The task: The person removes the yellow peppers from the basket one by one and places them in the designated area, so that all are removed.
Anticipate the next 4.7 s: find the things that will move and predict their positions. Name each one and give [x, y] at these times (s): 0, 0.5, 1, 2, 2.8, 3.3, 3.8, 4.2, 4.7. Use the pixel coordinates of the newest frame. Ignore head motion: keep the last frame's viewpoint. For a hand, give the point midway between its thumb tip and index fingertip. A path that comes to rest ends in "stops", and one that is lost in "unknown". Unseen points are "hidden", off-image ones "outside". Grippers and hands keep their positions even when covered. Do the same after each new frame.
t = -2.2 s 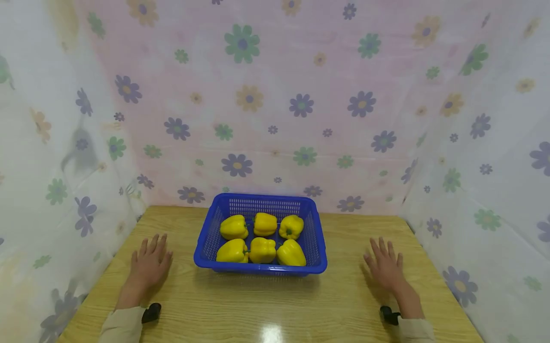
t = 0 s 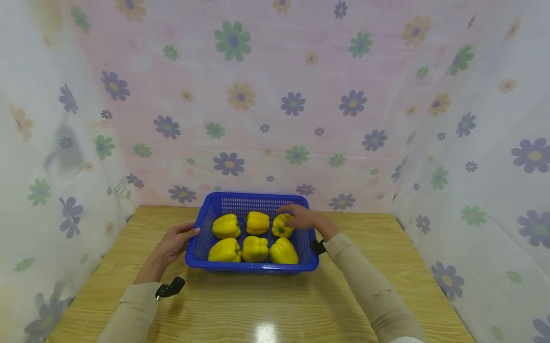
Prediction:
yellow bell pepper: [283, 226] [282, 226] [280, 223] [274, 233] [277, 231] stops
right hand: [285, 219] [286, 226] [281, 219] [280, 232] [277, 231] [276, 226] stops

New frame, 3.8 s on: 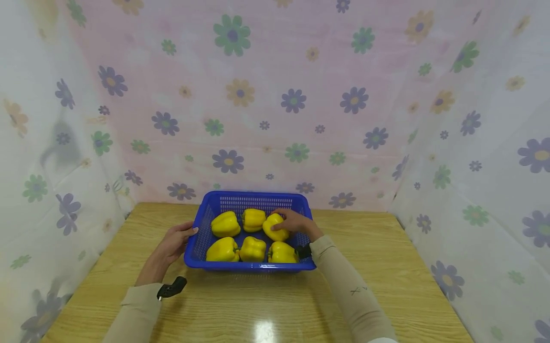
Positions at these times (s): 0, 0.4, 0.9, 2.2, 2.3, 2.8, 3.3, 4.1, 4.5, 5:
yellow bell pepper: [276, 227] [276, 227] [276, 226] [279, 220] [280, 220] [284, 219] [293, 218] [322, 220] [329, 226] [328, 233]
right hand: [275, 223] [277, 222] [276, 222] [281, 214] [281, 213] [287, 209] [299, 209] [332, 211] [340, 218] [336, 224]

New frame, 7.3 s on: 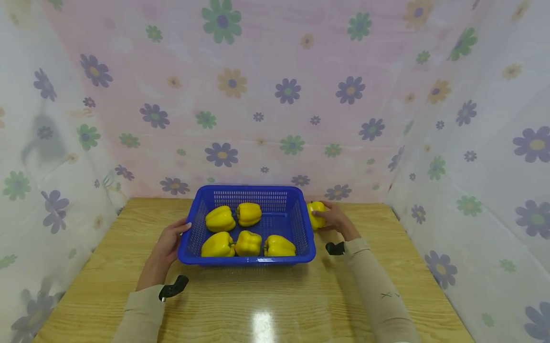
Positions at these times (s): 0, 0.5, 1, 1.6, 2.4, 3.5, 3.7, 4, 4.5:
yellow bell pepper: [280, 247] [280, 247] [280, 247] [280, 247] [280, 247] [279, 245] [274, 241] [270, 231] [268, 227]
right hand: [320, 209] [322, 210] [325, 210] [317, 198] [272, 227] [272, 243] [269, 234] [267, 223] [267, 225]

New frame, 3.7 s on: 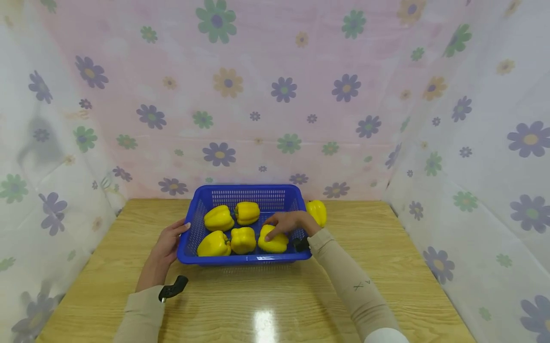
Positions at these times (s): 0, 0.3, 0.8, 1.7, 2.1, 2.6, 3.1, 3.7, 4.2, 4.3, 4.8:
yellow bell pepper: [272, 239] [268, 230] [266, 226] [271, 226] [272, 226] [278, 217] [289, 214] [306, 218] [328, 225] [329, 230] [334, 239]
right hand: [268, 233] [265, 221] [265, 224] [269, 223] [271, 220] [278, 211] [289, 206] [312, 209] [335, 217] [337, 221] [342, 231]

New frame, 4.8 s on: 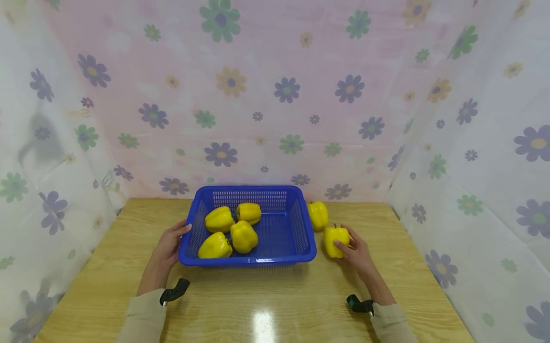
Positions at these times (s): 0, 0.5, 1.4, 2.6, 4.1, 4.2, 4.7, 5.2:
yellow bell pepper: [336, 241] [344, 232] [340, 218] [337, 213] stops
right hand: [344, 233] [352, 224] [349, 210] [346, 205] [311, 203] [300, 203] [265, 206] [254, 208]

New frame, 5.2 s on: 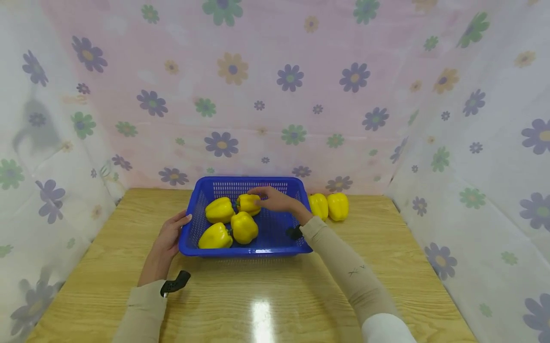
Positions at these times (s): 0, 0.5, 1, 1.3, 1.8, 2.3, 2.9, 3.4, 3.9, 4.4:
yellow bell pepper: [249, 204] [249, 205] [248, 205] [249, 205] [259, 213] [262, 215] [260, 217] [261, 213] [261, 214] [263, 209]
right hand: [255, 200] [253, 206] [254, 199] [254, 202] [261, 212] [264, 214] [259, 212] [261, 209] [260, 211] [261, 206]

